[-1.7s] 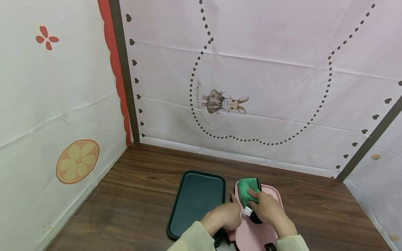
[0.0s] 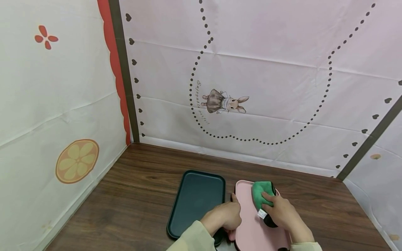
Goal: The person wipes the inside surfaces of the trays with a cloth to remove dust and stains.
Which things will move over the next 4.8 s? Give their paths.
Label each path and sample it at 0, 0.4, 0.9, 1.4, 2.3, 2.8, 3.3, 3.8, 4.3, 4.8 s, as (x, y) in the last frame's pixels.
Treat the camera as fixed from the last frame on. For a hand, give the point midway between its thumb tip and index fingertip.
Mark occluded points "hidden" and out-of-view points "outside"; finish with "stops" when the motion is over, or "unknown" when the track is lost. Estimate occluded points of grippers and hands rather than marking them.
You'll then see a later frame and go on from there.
green cloth with black trim: (264, 198) (268, 200) (268, 200) (269, 201) (270, 206) (271, 210) (272, 215) (273, 219) (274, 223) (275, 227)
right hand: (252, 197) (256, 198) (257, 199) (257, 199) (257, 205) (258, 210) (259, 214) (259, 219) (263, 226) (263, 231)

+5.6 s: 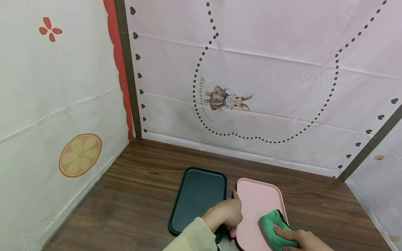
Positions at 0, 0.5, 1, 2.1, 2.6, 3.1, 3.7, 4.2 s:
green cloth with black trim: (276, 230) (276, 232) (273, 233) (267, 234) (264, 234) (260, 234) (257, 233) (256, 231)
right hand: (268, 236) (268, 240) (266, 241) (260, 246) (257, 244) (253, 244) (249, 243) (248, 239)

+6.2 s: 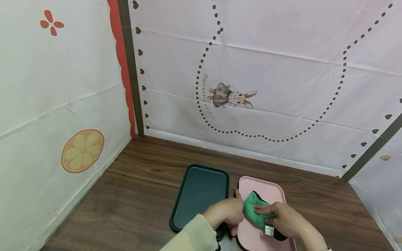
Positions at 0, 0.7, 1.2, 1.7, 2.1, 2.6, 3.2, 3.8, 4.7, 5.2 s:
green cloth with black trim: (259, 213) (258, 208) (256, 204) (255, 201) (255, 199) (254, 195) (253, 194) (253, 194) (257, 195) (262, 196)
right hand: (249, 217) (247, 211) (247, 208) (247, 205) (246, 201) (245, 197) (242, 195) (243, 195) (246, 195) (250, 196)

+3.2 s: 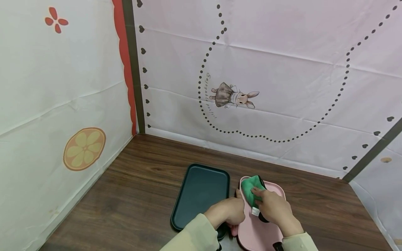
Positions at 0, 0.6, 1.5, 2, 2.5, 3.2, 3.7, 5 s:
green cloth with black trim: (254, 194) (254, 194) (258, 195) (263, 196) (266, 197) (270, 199) (271, 200) (273, 208)
right hand: (243, 195) (244, 195) (247, 195) (251, 196) (255, 197) (259, 198) (259, 199) (261, 208)

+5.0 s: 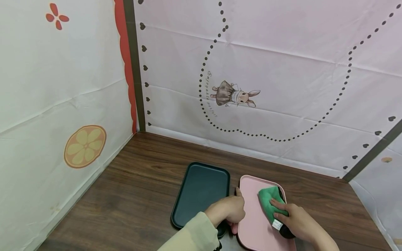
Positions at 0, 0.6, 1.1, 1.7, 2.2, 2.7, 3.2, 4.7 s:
green cloth with black trim: (273, 206) (274, 210) (274, 212) (275, 216) (275, 218) (275, 220) (275, 223) (275, 227)
right hand: (261, 206) (261, 210) (262, 213) (262, 216) (264, 219) (264, 222) (264, 224) (265, 231)

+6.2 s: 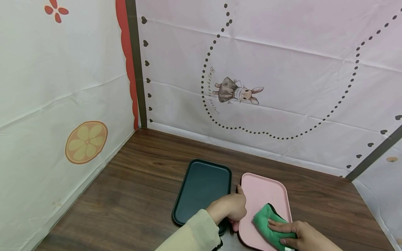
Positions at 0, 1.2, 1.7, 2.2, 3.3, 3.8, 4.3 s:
green cloth with black trim: (273, 227) (268, 227) (265, 227) (263, 228) (261, 229) (262, 229) (260, 225)
right hand: (263, 232) (258, 232) (257, 233) (256, 234) (254, 236) (253, 234) (251, 228)

